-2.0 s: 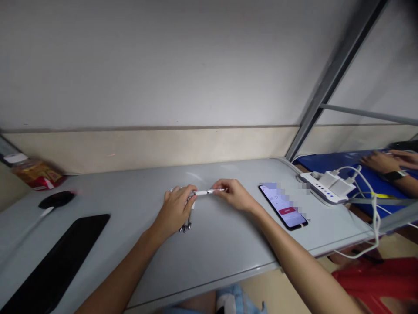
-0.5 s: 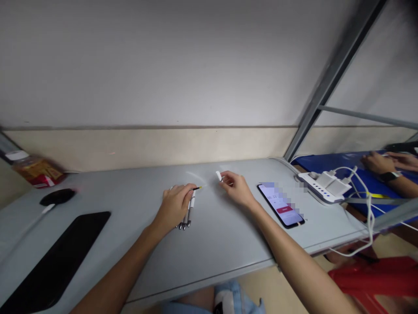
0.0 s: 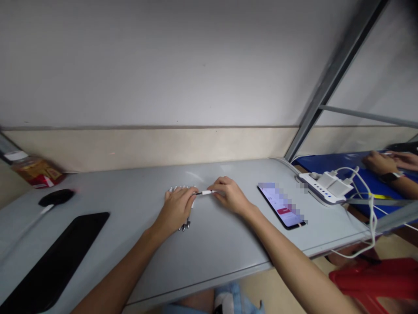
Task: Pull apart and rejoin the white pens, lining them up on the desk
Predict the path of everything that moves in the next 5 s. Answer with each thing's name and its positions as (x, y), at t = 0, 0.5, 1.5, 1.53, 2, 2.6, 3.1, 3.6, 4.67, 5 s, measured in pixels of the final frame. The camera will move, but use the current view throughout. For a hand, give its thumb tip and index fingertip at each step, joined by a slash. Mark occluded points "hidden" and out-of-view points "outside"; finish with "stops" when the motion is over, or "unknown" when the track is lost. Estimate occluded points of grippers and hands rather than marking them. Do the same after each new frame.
white and grey pen: (201, 193) (201, 196) (202, 193) (202, 193) (200, 191) (199, 187) (200, 187) (200, 188) (233, 187) (233, 188)
left hand: (195, 196)/(199, 195) (196, 199)/(198, 201) (195, 196)/(198, 199) (195, 196)/(198, 199) (194, 194)/(197, 192) (187, 186)/(188, 192) (188, 188)/(189, 190) (186, 187)/(182, 200) (195, 202)/(194, 193) (196, 204)/(196, 194)
right hand: (215, 192)/(207, 190) (210, 197)/(206, 198) (214, 196)/(212, 192) (214, 196)/(213, 193) (214, 187)/(218, 198) (216, 183)/(214, 186) (216, 184)/(214, 188) (216, 185)/(213, 188) (232, 169)/(232, 167) (231, 169)/(230, 166)

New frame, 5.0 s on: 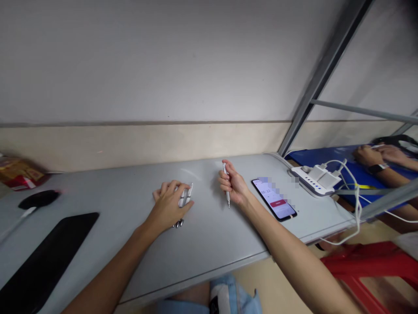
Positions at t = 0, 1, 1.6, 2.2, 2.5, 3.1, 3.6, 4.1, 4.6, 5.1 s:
white and grey pen: (227, 184) (223, 188) (229, 201) (233, 201) (236, 211) stops
white and grey pen: (187, 201) (188, 202) (189, 206) (183, 193) (191, 186) (193, 188) (191, 187) (188, 186) (191, 187) (190, 190)
left hand: (190, 201)/(190, 191) (193, 203)/(195, 199) (194, 205)/(192, 206) (188, 197)/(191, 195) (189, 196)/(195, 194) (190, 193)/(192, 192) (186, 192)/(188, 197) (184, 190)/(183, 199) (190, 194)/(188, 195) (190, 194)/(190, 194)
right hand: (225, 165)/(224, 162) (218, 173)/(214, 171) (224, 187)/(223, 182) (227, 184)/(227, 183) (208, 185)/(207, 170) (211, 176)/(215, 190) (208, 180)/(212, 195) (206, 186)/(204, 185) (209, 186)/(209, 188) (206, 188)/(204, 182)

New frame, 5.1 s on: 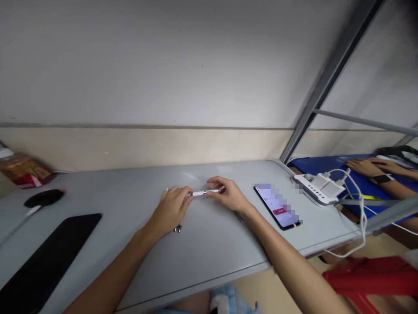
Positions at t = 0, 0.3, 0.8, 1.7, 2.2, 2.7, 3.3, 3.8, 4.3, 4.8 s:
white and grey pen: (199, 194) (197, 194) (200, 189) (195, 194) (193, 195) (193, 195) (194, 195) (197, 198) (231, 184) (234, 185)
right hand: (209, 192)/(207, 187) (210, 195)/(207, 195) (220, 186)/(215, 184) (209, 193)/(205, 190) (209, 197)/(208, 191) (211, 190)/(212, 196) (212, 189)/(213, 198) (209, 195)/(210, 207) (229, 169)/(227, 168) (230, 169)/(229, 164)

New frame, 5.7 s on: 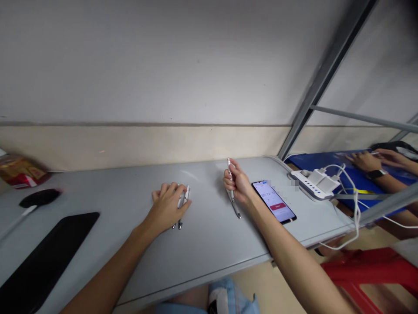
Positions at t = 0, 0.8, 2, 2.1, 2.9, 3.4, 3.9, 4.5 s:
white and grey pen: (231, 181) (240, 201) (242, 214) stops
white and grey pen: (184, 203) (185, 203) (190, 204) (194, 198) (195, 192) stops
left hand: (188, 200)/(187, 195) (189, 201)/(189, 198) (190, 204)/(195, 201) (192, 202)/(196, 199) (183, 195)/(186, 202) (189, 194)/(188, 200) stops
right hand: (229, 165)/(229, 163) (232, 183)/(231, 185) (224, 179)/(222, 178) (213, 186)/(211, 179) (209, 184)/(215, 197) (209, 184)/(210, 192) (210, 187)/(208, 184) (211, 193)/(208, 191)

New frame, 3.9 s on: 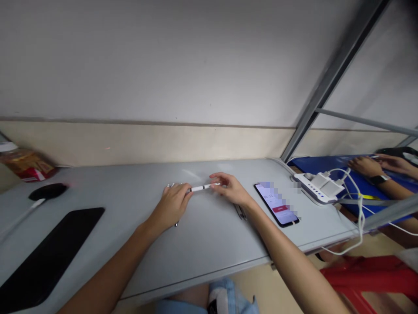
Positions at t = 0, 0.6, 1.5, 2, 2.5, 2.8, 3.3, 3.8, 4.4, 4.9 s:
left hand: (192, 193)/(192, 195) (192, 194)/(192, 198) (189, 192)/(194, 192) (190, 194)/(191, 198) (191, 193)/(192, 196) (191, 193)/(192, 197) (192, 194)/(193, 198) (193, 195)/(194, 197) (192, 195)/(193, 197) (183, 196)/(187, 202)
right hand: (212, 187)/(211, 184) (213, 193)/(210, 191) (220, 185)/(214, 183) (208, 192)/(204, 191) (211, 190)/(210, 190) (211, 191)/(209, 188) (213, 186)/(213, 194) (211, 190)/(211, 195) (210, 190)/(211, 193) (206, 194)/(208, 201)

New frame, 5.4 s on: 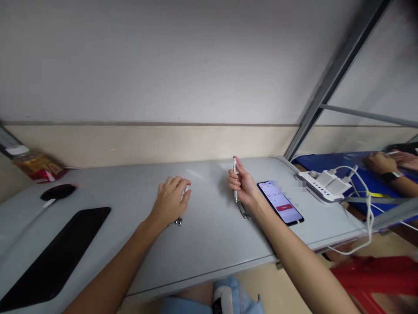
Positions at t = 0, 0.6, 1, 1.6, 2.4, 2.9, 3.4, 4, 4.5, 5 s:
white and grey pen: (236, 180) (235, 182) (234, 180) (233, 201) stops
white and grey pen: (184, 202) (184, 202) (184, 202) (184, 202) (186, 203) (186, 203) (186, 204) (189, 203) (190, 202) (200, 192)
left hand: (190, 191)/(191, 189) (187, 195)/(187, 190) (188, 194)/(188, 191) (188, 195)/(189, 191) (191, 196)/(190, 193) (192, 198)/(192, 196) (192, 198)/(192, 196) (193, 202)/(193, 198) (191, 202)/(194, 198) (199, 194)/(200, 193)
right hand: (234, 165)/(232, 161) (234, 164)/(232, 160) (233, 166)/(228, 162) (223, 187)/(224, 183) (227, 186)/(227, 181) (228, 187)/(227, 182) (229, 182)/(229, 180) (236, 182)/(231, 181) (237, 182)/(232, 179) (212, 188)/(215, 196)

